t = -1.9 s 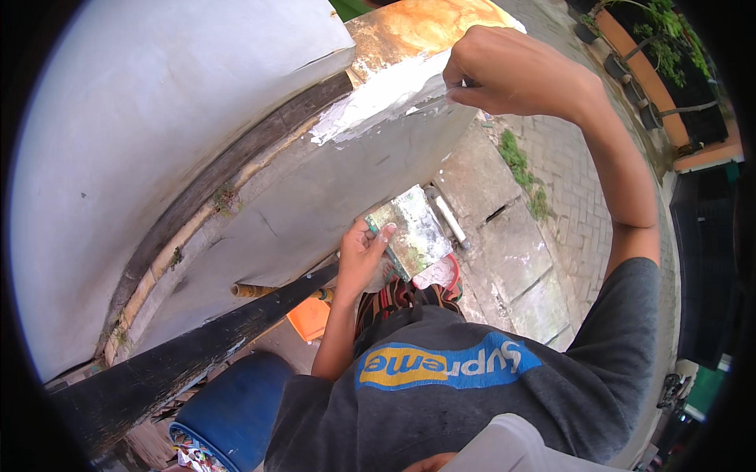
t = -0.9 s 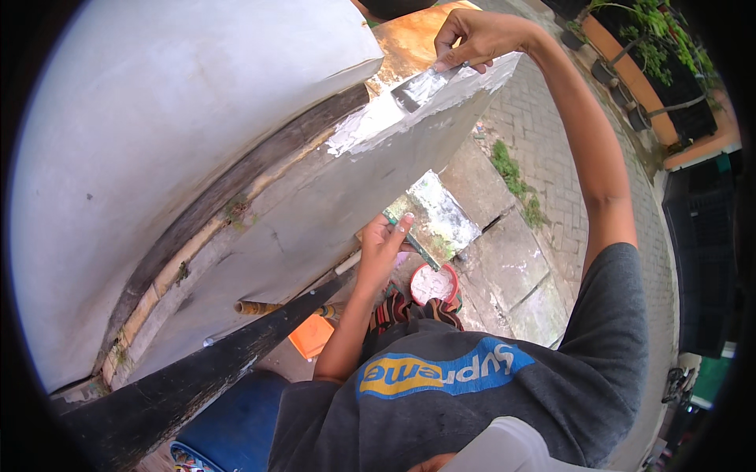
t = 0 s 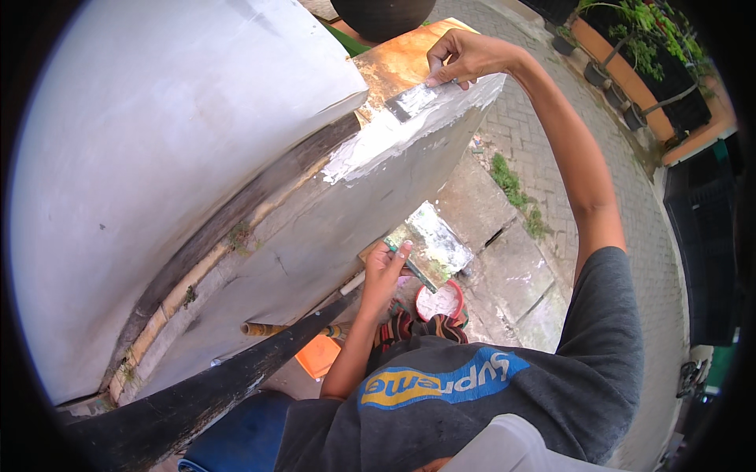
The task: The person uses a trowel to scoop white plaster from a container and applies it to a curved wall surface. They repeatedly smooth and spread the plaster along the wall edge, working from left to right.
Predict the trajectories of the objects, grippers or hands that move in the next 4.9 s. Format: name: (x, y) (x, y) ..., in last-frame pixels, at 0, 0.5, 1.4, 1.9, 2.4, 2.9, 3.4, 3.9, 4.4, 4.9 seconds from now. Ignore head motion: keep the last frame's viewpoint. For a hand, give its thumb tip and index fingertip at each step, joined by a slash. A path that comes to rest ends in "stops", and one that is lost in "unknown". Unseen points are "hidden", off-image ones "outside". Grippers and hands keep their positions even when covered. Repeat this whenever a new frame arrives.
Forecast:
narrow metal putty knife: (425, 94) (433, 127) (422, 156) (417, 171) (453, 139) (466, 125) (470, 114) (479, 102) (475, 92) (476, 83)
wide stained scraper with green grip: (429, 245) (404, 247) (373, 267) (401, 254) (438, 231) (443, 224) (439, 190) (453, 160) (457, 149) (449, 143)
left hand: (406, 243)/(411, 238) (386, 244)/(390, 241) (354, 264)/(360, 259) (384, 252)/(386, 249) (423, 229)/(423, 228) (429, 220)/(428, 223) (421, 192)/(420, 190) (435, 165)/(431, 159) (440, 151)/(438, 149) (433, 145)/(432, 143)
right hand: (429, 84)/(448, 83) (460, 108)/(456, 105) (381, 165)/(382, 167) (431, 175)/(437, 166) (470, 141)/(476, 135) (481, 126)/(487, 119) (484, 114)/(490, 107) (491, 102)/(495, 94) (485, 86)/(486, 78) (490, 80)/(491, 74)

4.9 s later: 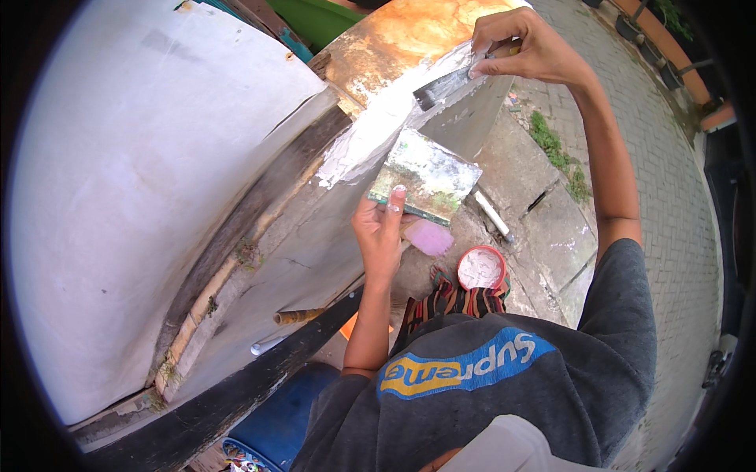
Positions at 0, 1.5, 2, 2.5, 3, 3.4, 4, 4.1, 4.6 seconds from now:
narrow metal putty knife: (457, 80) (502, 55) (473, 117) (480, 94) (466, 103) (484, 120) (497, 68) (498, 64) (494, 55)
wide stained scraper with green grip: (424, 177) (457, 179) (455, 189) (435, 191) (436, 203) (443, 212) (455, 211) (458, 207) (476, 183)
left hand: (399, 187)/(402, 178) (434, 188)/(435, 180) (433, 196)/(433, 190) (413, 200)/(414, 192) (414, 212)/(417, 204) (421, 221)/(422, 211) (432, 219)/(434, 210) (435, 214)/(437, 205) (453, 190)/(455, 185)
right hand: (480, 73)/(481, 61) (521, 62)/(528, 53) (495, 109)/(507, 94) (504, 91)/(516, 73) (493, 95)/(505, 78) (510, 107)/(523, 87) (526, 61)/(535, 41) (528, 59)/(539, 41) (514, 52)/(528, 38)

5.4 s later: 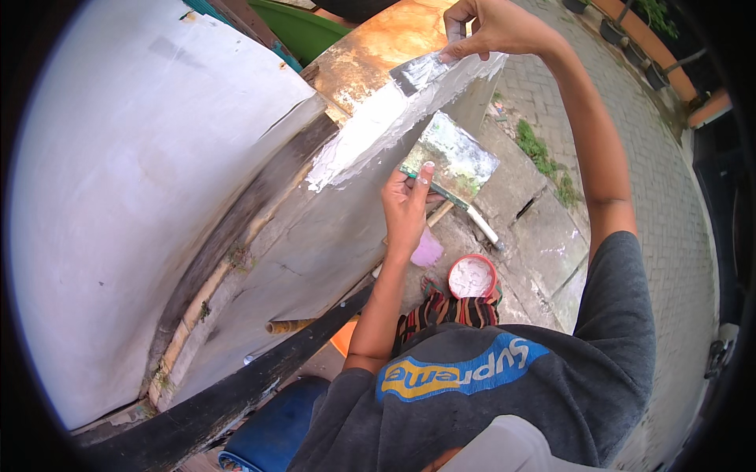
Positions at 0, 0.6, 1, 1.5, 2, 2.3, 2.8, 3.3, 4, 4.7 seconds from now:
narrow metal putty knife: (433, 66) (426, 74) (419, 67) (402, 96) (453, 67) (392, 117) (380, 141) (390, 136) (382, 127) (402, 112)
wide stained scraper with green grip: (449, 159) (446, 161) (445, 162) (449, 163) (455, 168) (460, 168) (466, 169) (466, 170) (455, 168) (464, 168)
left hand: (429, 165)/(433, 162) (424, 166)/(428, 166) (423, 168)/(427, 167) (427, 169)/(431, 168) (434, 172)/(437, 170) (438, 172)/(441, 173) (444, 172)/(447, 176) (442, 173)/(445, 178) (431, 172)/(435, 178) (441, 173)/(445, 175)
right hand: (451, 57)/(469, 49) (442, 62)/(466, 49) (435, 58)/(459, 46) (426, 82)/(452, 59) (469, 59)/(493, 39) (414, 102)/(442, 79) (397, 125)/(421, 95) (409, 124)/(437, 91) (405, 108)/(428, 76) (431, 86)/(444, 55)

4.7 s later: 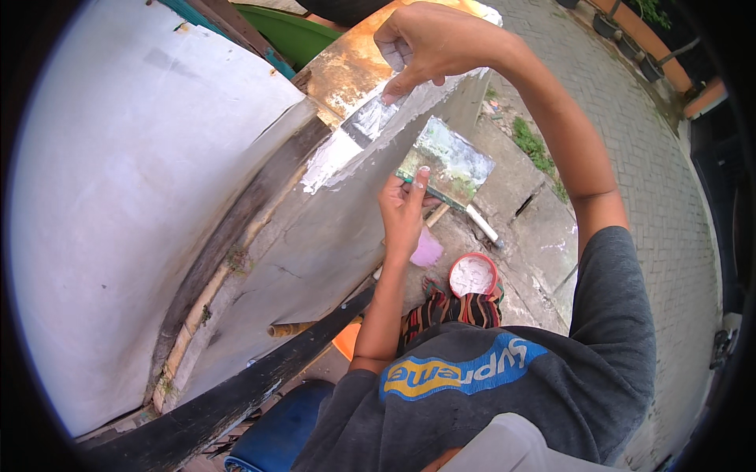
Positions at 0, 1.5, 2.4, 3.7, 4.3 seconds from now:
narrow metal putty knife: (378, 112) (464, 40) (418, 53) (423, 57) (475, 37)
right hand: (404, 85)/(416, 53) (478, 32)/(496, 20) (436, 39)/(453, 20) (435, 50)/(454, 27) (496, 29)/(514, 15)

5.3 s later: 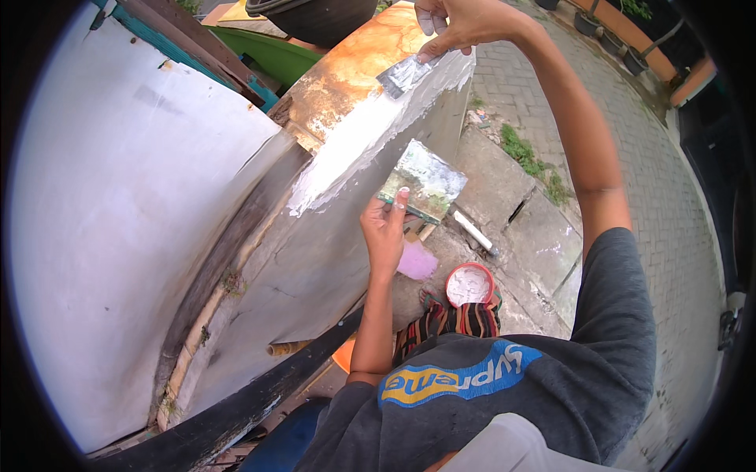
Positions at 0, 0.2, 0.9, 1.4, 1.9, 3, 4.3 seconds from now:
narrow metal putty knife: (413, 68) (433, 63) (411, 161) (415, 156) (434, 131) (452, 58) (413, 92)
wide stained scraper with green grip: (423, 182) (422, 182) (410, 189) (415, 189) (414, 187) (417, 162) (423, 159)
left hand: (403, 190)/(407, 187) (403, 189)/(407, 186) (394, 194)/(397, 191) (399, 194)/(402, 191) (396, 194)/(399, 193) (396, 172)/(400, 169) (408, 167)/(413, 171)
right hand: (433, 58)/(450, 34) (450, 54)/(463, 32) (434, 166)/(450, 152) (434, 162)/(447, 148) (449, 136)/(460, 121) (466, 56)/(477, 42) (426, 78)/(423, 58)

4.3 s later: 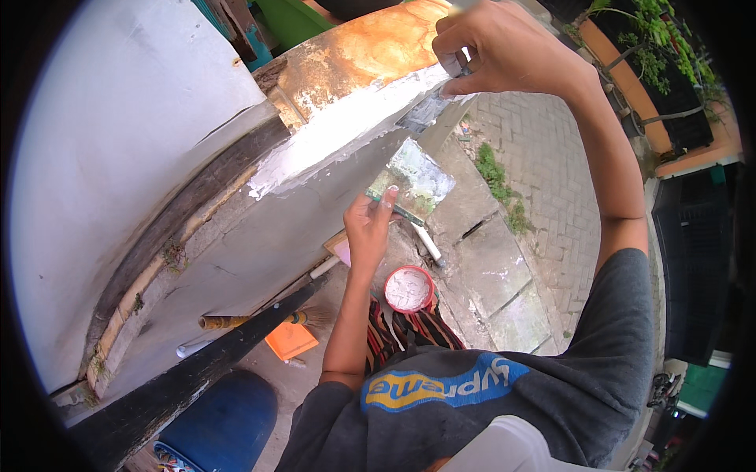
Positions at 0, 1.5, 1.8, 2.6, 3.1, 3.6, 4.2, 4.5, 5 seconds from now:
narrow metal putty knife: (435, 103) (422, 49) (414, 64) (468, 50) (481, 41) (437, 122) (472, 100) (486, 85) (490, 61)
wide stained scraper with green grip: (411, 182) (401, 164) (408, 161) (418, 159) (412, 167) (402, 186) (424, 168) (430, 159) (437, 139)
left hand: (391, 189)/(394, 193) (383, 175)/(386, 173) (388, 173)/(392, 172) (398, 170)/(401, 170) (392, 178)/(395, 175) (383, 195)/(385, 196) (407, 176)/(408, 177) (412, 167)/(413, 168) (418, 148)/(418, 146)
right hand: (460, 91)/(463, 63) (438, 33)/(451, 18) (428, 45)/(444, 28) (479, 38)/(495, 26) (494, 37)/(508, 23) (462, 126)/(477, 114) (492, 103)/(508, 97) (503, 89)/(516, 81) (510, 58)/(518, 47)

